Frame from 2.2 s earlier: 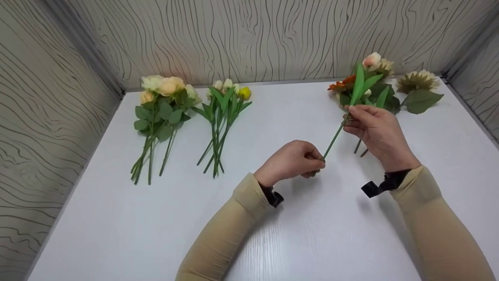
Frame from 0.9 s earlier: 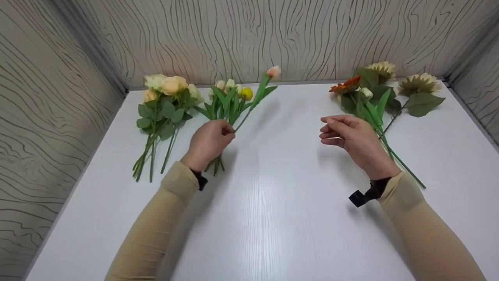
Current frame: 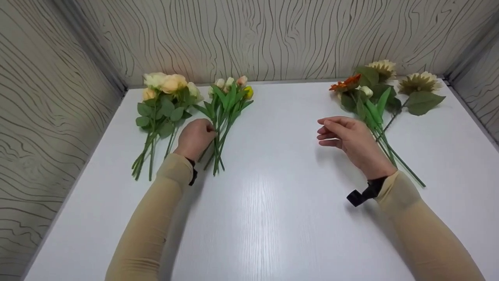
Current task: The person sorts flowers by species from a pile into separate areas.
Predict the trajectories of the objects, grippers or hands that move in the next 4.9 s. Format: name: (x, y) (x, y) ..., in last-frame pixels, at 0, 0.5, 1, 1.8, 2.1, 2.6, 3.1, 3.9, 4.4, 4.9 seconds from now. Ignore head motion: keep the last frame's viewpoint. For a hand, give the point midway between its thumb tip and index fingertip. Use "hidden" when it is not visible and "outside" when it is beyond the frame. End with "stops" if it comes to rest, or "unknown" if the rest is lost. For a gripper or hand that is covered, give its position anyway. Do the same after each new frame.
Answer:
orange sunflower: (360, 105) (360, 105) (360, 105) (364, 106) (367, 104) (345, 77) (316, 83) (321, 101) (308, 107) (310, 111)
left hand: (221, 140) (233, 133) (319, 166) (364, 199) (359, 190) (333, 167) (316, 175) (312, 173) (291, 149) (293, 152)

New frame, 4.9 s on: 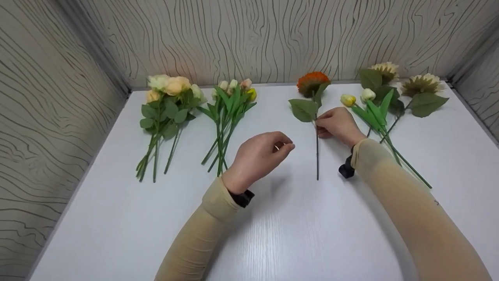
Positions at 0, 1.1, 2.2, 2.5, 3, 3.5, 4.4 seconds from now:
pale yellow tulip: (377, 129) (377, 129) (378, 119) (318, 108) (290, 116) (285, 114) (289, 116)
left hand: (298, 154) (348, 188) (338, 169) (310, 134) (297, 126) (293, 123) (298, 126)
right hand: (321, 129) (395, 137) (386, 147) (335, 144) (304, 157) (299, 164) (299, 165)

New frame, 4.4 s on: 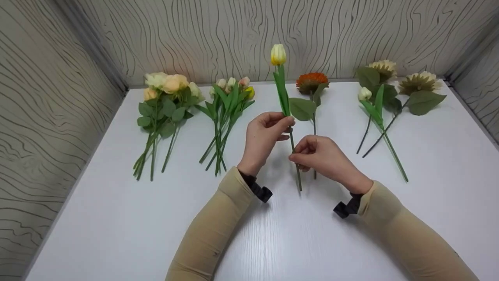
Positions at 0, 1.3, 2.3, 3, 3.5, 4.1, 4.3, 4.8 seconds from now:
pale yellow tulip: (288, 115) (231, 117) stops
white tulip: (381, 124) (381, 124) (381, 124) (381, 124) (383, 125) (369, 114) (335, 111) (296, 119)
left hand: (297, 124) (236, 124) (263, 117) (380, 199) (374, 195) (341, 154) (321, 131) (307, 125)
right hand: (298, 164) (301, 151) (339, 139) (398, 154) (398, 157) (378, 147) (346, 149) (309, 162)

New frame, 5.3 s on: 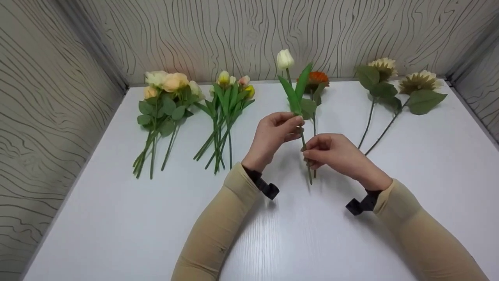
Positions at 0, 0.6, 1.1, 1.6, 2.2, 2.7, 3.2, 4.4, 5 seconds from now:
white tulip: (299, 116) (245, 107) (240, 112) stops
cream sunflower: (406, 102) (406, 102) (406, 102) (406, 102) (406, 102) (405, 103) (411, 105) (342, 93) (340, 96)
left hand: (307, 125) (254, 116) (246, 121) (243, 121) (283, 122) (366, 185) (372, 190) (335, 158) (333, 157)
right hand: (308, 161) (307, 157) (307, 158) (306, 160) (332, 146) (398, 124) (401, 127) (339, 123) (338, 122)

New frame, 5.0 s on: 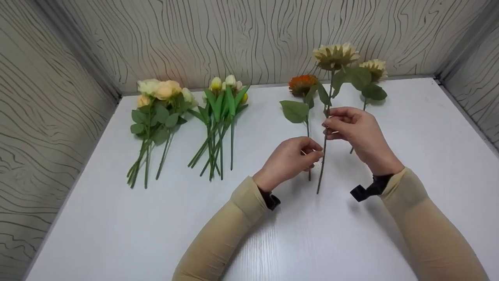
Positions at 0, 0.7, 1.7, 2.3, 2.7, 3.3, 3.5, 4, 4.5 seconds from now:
cream sunflower: (329, 100) (300, 115) stops
cream sunflower: (366, 97) (366, 97) (366, 97) (367, 100) (365, 88) (328, 94) (328, 96) (334, 104) (327, 109)
left hand: (326, 159) (307, 162) (329, 173) (344, 190) (332, 166) (325, 159) (324, 162) (322, 163) (318, 160)
right hand: (330, 124) (309, 128) (354, 116) (368, 123) (363, 114) (327, 128) (327, 128) (333, 123) (328, 122)

